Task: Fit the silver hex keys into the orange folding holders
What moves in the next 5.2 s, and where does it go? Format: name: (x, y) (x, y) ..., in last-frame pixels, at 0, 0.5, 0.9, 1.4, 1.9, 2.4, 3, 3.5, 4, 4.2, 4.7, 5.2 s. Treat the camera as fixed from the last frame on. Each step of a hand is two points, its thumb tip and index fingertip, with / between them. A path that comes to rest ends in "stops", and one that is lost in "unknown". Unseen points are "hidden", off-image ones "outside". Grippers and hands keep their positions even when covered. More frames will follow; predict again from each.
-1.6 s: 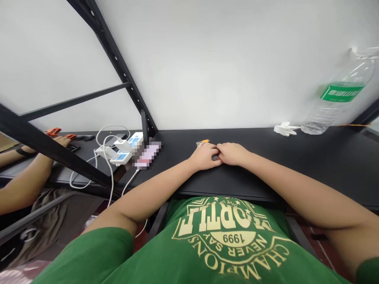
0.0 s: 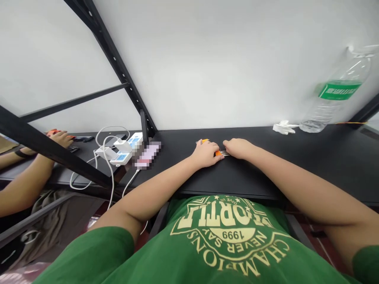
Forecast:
long silver hex key: (226, 155) (238, 149) stops
left hand: (223, 157)/(218, 155) (223, 157)/(219, 153) (221, 159)/(218, 154) (219, 160)/(219, 154) (214, 160)/(218, 155) (214, 158)/(218, 155) (215, 157)/(217, 157) stops
right hand: (228, 148)/(228, 149) (241, 137)/(243, 139) (221, 151)/(220, 152) (221, 152)/(220, 153) (223, 158)/(223, 159) (228, 164)/(229, 163) (226, 166)/(228, 168) (226, 174)/(226, 174) (239, 143)/(238, 143) (244, 143)/(239, 142) (237, 142)/(236, 142) (242, 147)/(240, 146)

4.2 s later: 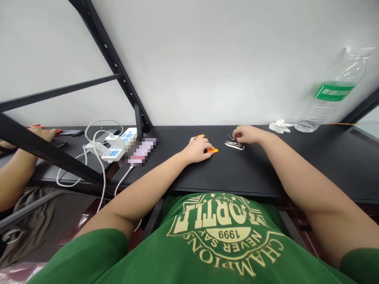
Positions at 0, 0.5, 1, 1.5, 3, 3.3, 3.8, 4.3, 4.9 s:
right hand: (240, 141)/(236, 140) (233, 140)/(232, 140) (238, 145)/(237, 145) (241, 144)/(242, 144) (242, 143)/(241, 141) (240, 146)/(237, 145) (236, 145)/(237, 145) (234, 150)/(239, 149) (242, 149)/(242, 148)

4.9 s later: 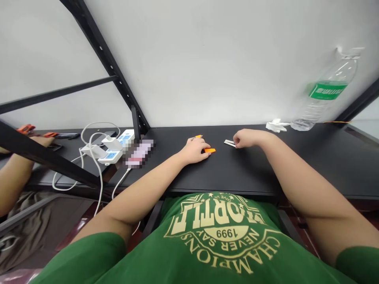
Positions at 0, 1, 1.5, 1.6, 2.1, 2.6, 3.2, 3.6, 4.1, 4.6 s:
long silver hex key: (231, 144) (220, 154) (219, 152) (219, 151) (218, 150) (219, 148) (219, 148) (218, 149) (218, 146) (216, 144)
right hand: (239, 148)/(239, 147) (231, 154)/(229, 156) (228, 152)/(228, 154) (228, 152)/(228, 154) (226, 149)/(227, 151) (226, 148)/(229, 150) (223, 148)/(227, 150) (221, 151)/(225, 152) (220, 148)/(223, 150) (218, 145)/(220, 147)

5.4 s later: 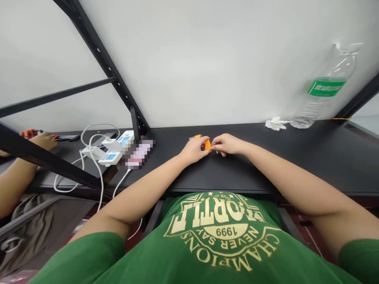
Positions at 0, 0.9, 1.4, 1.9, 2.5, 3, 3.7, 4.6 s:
orange hex key holder: (207, 145) (205, 143) (205, 143) (207, 144) (206, 144) (202, 139) (202, 140) (204, 141)
silver hex key: hidden (224, 139) (214, 144) (215, 146) (211, 145) hidden hidden hidden
silver hex key: hidden hidden hidden hidden hidden (232, 137) (227, 137) (212, 142)
left hand: (210, 151)/(211, 142) (207, 147)/(208, 137) (207, 148)/(207, 138) (209, 150)/(209, 139) (209, 150)/(208, 140) (205, 144)/(203, 133) (202, 146)/(205, 135) (206, 147)/(208, 136)
right hand: (212, 149)/(215, 152) (230, 145)/(229, 144) (222, 148)/(220, 148) (211, 145)/(212, 145) (207, 146)/(212, 146) (204, 138)/(203, 146) (233, 141)/(231, 142) (214, 145)/(211, 147)

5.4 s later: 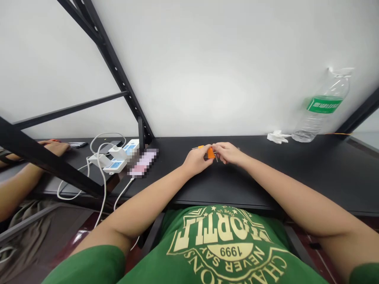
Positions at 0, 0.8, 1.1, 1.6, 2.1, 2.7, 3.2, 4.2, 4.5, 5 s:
silver hex key: hidden hidden hidden hidden (231, 148) (223, 150) (216, 155) stops
left hand: (211, 158)/(213, 148) (210, 156)/(211, 146) (210, 157)/(211, 147) (212, 159)/(212, 152) (212, 163)/(211, 156) stops
right hand: (211, 145)/(216, 153) (214, 153)/(218, 156) (215, 153)/(216, 158) (214, 154)/(219, 158) (238, 151)/(236, 151) (228, 156)/(227, 155) (224, 159)/(219, 157) (220, 159)/(216, 158) (214, 156)/(216, 154) (215, 157)/(215, 152)

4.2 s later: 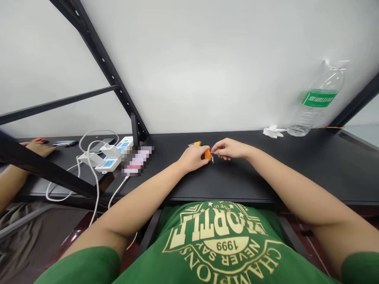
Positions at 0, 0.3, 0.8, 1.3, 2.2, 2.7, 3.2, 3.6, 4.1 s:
small silver hex key: hidden hidden hidden (231, 143) (225, 143) (227, 145) (225, 148) (213, 151) (211, 151)
right hand: (216, 155)/(212, 154) (210, 153)/(212, 151) (211, 154)/(210, 148) (208, 156)/(210, 149) (229, 147)/(227, 149) (233, 145)/(230, 147) (229, 149)/(228, 150) (219, 153)/(217, 153) (214, 151)/(214, 152)

